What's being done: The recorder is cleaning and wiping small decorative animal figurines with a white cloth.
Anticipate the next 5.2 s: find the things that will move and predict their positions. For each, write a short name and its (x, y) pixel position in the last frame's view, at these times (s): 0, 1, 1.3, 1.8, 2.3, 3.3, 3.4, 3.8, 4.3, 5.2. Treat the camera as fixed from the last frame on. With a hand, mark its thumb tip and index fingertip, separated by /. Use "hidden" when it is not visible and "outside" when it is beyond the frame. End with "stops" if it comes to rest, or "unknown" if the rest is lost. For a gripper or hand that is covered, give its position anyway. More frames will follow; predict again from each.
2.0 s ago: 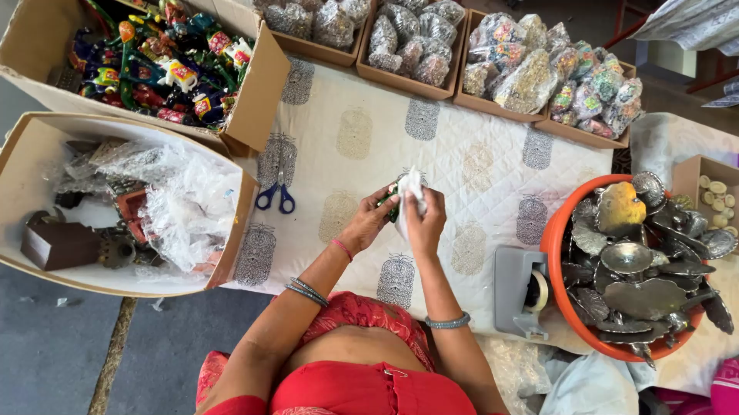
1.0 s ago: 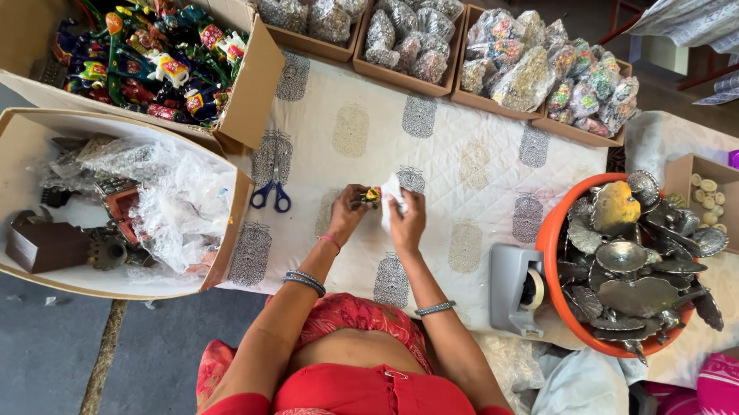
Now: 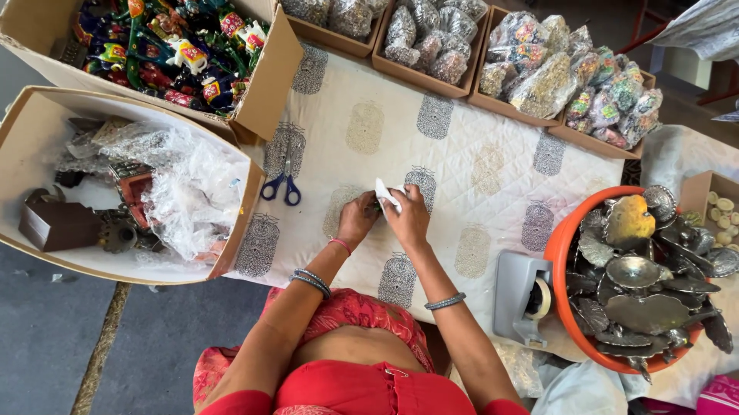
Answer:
small green painted elephant figurine: (375, 204) (381, 198) (378, 198) (380, 200) (394, 200) (394, 192) (396, 191) (397, 189) stops
white wiping cloth: (388, 196) (403, 211) (397, 201) (401, 201) (409, 214) (418, 236) (421, 244) (422, 247) (360, 207) (307, 159)
left hand: (377, 211)/(377, 193) (375, 206)/(373, 193) (373, 206)/(372, 192) (374, 207)/(372, 194) (378, 206)/(385, 196) (386, 194)/(386, 188) (390, 192)/(389, 187) (384, 187)/(377, 174) (355, 210)/(351, 193) (292, 159)/(291, 140)
right hand: (384, 201)/(391, 190) (403, 215)/(407, 204) (397, 200)/(400, 185) (400, 203)/(399, 189) (411, 187)/(401, 186) (413, 226)/(418, 224) (417, 233)/(420, 231) (418, 234)/(421, 232) (371, 218)/(376, 199) (462, 327)/(465, 320)

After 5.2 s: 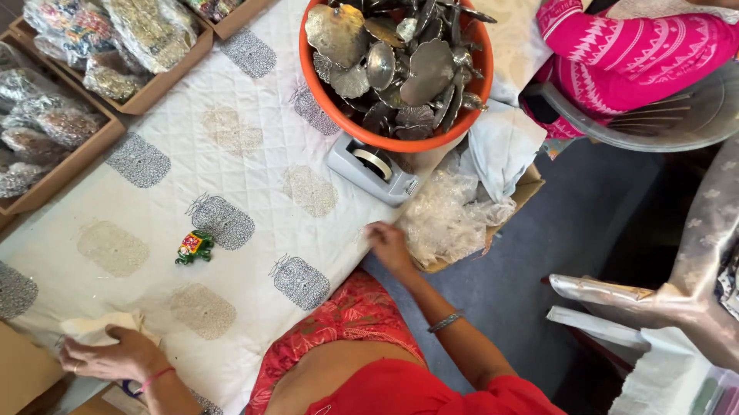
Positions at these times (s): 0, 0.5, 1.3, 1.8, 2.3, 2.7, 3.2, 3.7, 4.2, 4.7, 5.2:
small green painted elephant figurine: (195, 246) (195, 246) (195, 246) (195, 246) (195, 246) (195, 246) (195, 246) (195, 246) (195, 246) (195, 246) (195, 196)
clear bubble wrap sheet: hidden hidden (357, 205) (255, 258) (234, 275) (251, 256) (242, 258) (258, 246) (239, 260) (227, 257) (232, 259)
left hand: (104, 337)/(73, 337) (219, 276)/(211, 260) (270, 266)/(278, 238) (222, 276)/(229, 267) (178, 301)/(186, 296) (246, 267)/(246, 256) (250, 284)/(225, 258) (257, 295)/(217, 263) (250, 304)/(198, 278) (251, 305)/(199, 279) (252, 297)/(196, 277)
right hand: (370, 235)/(366, 227) (452, 196)/(457, 199) (309, 242)/(298, 233) (269, 229)/(266, 225) (272, 262)/(244, 224) (272, 256)/(248, 223) (240, 271)/(244, 247) (290, 231)/(286, 211) (255, 227)/(243, 211) (233, 202)/(227, 188) (199, 202)/(193, 187)

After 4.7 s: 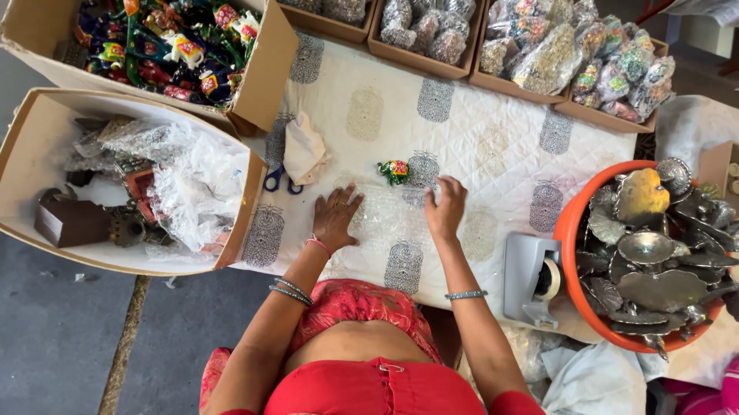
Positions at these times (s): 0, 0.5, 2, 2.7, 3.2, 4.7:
small green painted elephant figurine: (395, 172) (428, 161) (394, 195) (392, 193) (390, 192) (387, 197)
clear bubble wrap sheet: (388, 207) (389, 212) (390, 196) (389, 187) (388, 195) (370, 195)
left hand: (356, 245)/(361, 195) (363, 243)/(361, 193) (387, 229)/(396, 206) (375, 227)/(395, 206) (382, 228)/(396, 204) (383, 220)/(382, 203)
right hand: (432, 189)/(440, 179) (418, 165)/(427, 154) (403, 185)/(402, 174) (415, 151)/(417, 142) (404, 178)/(405, 174) (403, 213)/(393, 193)

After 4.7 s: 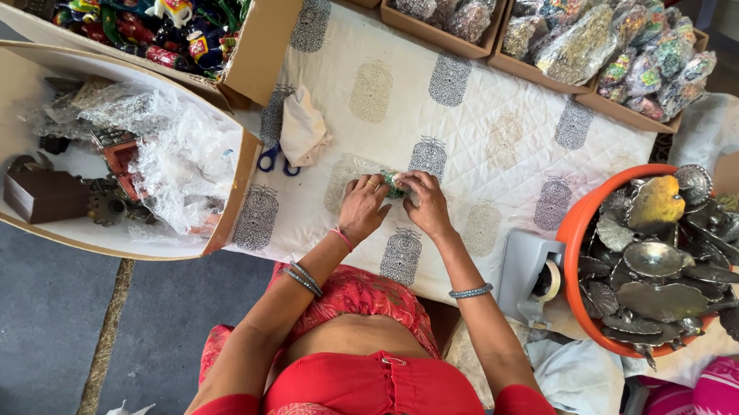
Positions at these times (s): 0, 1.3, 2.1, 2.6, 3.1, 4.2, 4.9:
left hand: (387, 207)/(387, 189) (369, 236)/(373, 205) (394, 187)/(389, 186) (387, 181)/(382, 176) (357, 175)/(361, 169) (360, 193)/(357, 184) (350, 181)/(349, 169)
right hand: (408, 200)/(400, 179) (398, 196)/(399, 177) (411, 174)/(407, 172) (398, 193)/(395, 184) (402, 196)/(394, 190) (396, 187)/(409, 168) (390, 189)/(398, 162)

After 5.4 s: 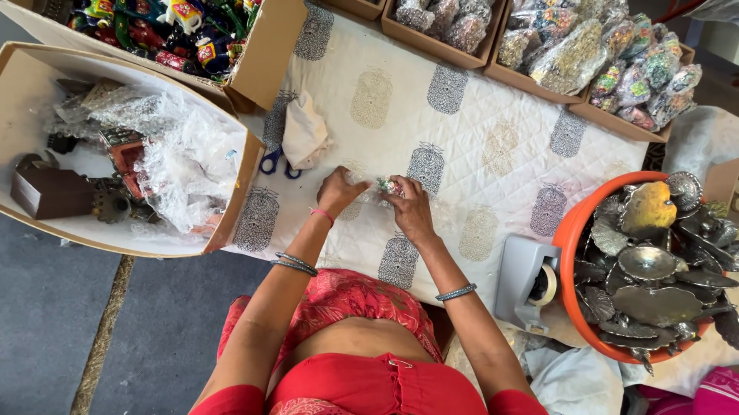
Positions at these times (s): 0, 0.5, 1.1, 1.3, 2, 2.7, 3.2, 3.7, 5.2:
clear bubble wrap sheet: (374, 190) (395, 193) (396, 195) (395, 195) (401, 198) (419, 210) (410, 212) (411, 209) (399, 193)
left hand: (370, 180)/(346, 170) (389, 199)/(391, 188) (380, 201)/(389, 181) (370, 200)/(384, 178) (388, 207)/(399, 187) (391, 204)/(397, 187) stops
right hand: (394, 202)/(379, 198) (393, 195)/(407, 178) (405, 199)/(407, 187) (398, 200)/(406, 189) (402, 203)/(404, 206) (431, 210)/(455, 195) (411, 239)/(417, 221) (427, 207)/(429, 205) (396, 194)/(399, 194)

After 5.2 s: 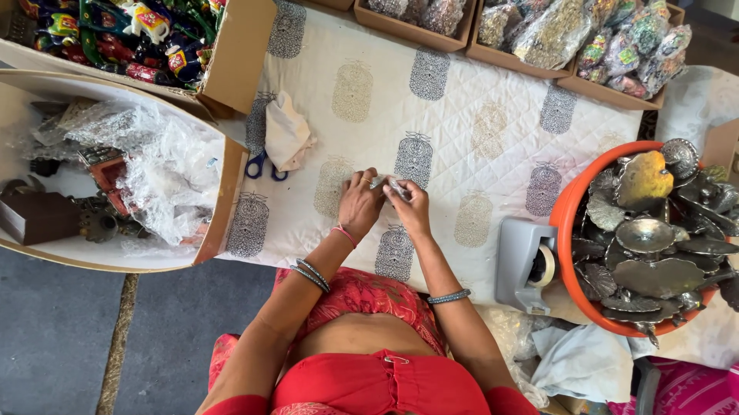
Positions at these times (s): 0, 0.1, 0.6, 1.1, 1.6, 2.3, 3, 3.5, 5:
clear bubble wrap sheet: (389, 187) (387, 194) (378, 187) (378, 188) (379, 188) (376, 193) (383, 193) (392, 196) (374, 193)
left hand: (385, 197)/(388, 181) (378, 196)/(385, 181) (384, 194)/(368, 186) (363, 188)/(370, 178) (365, 184)/(364, 183) (361, 190)/(358, 188) (370, 192)/(362, 167) (386, 189)/(392, 176) (379, 191)/(373, 181)
right hand: (386, 188)/(390, 187) (391, 183)/(384, 184) (398, 184)/(385, 185) (373, 192)/(388, 183) (368, 195)/(388, 183) (372, 204)/(385, 184) (390, 192)/(392, 188) (401, 192)/(390, 201) (384, 214)/(384, 188)

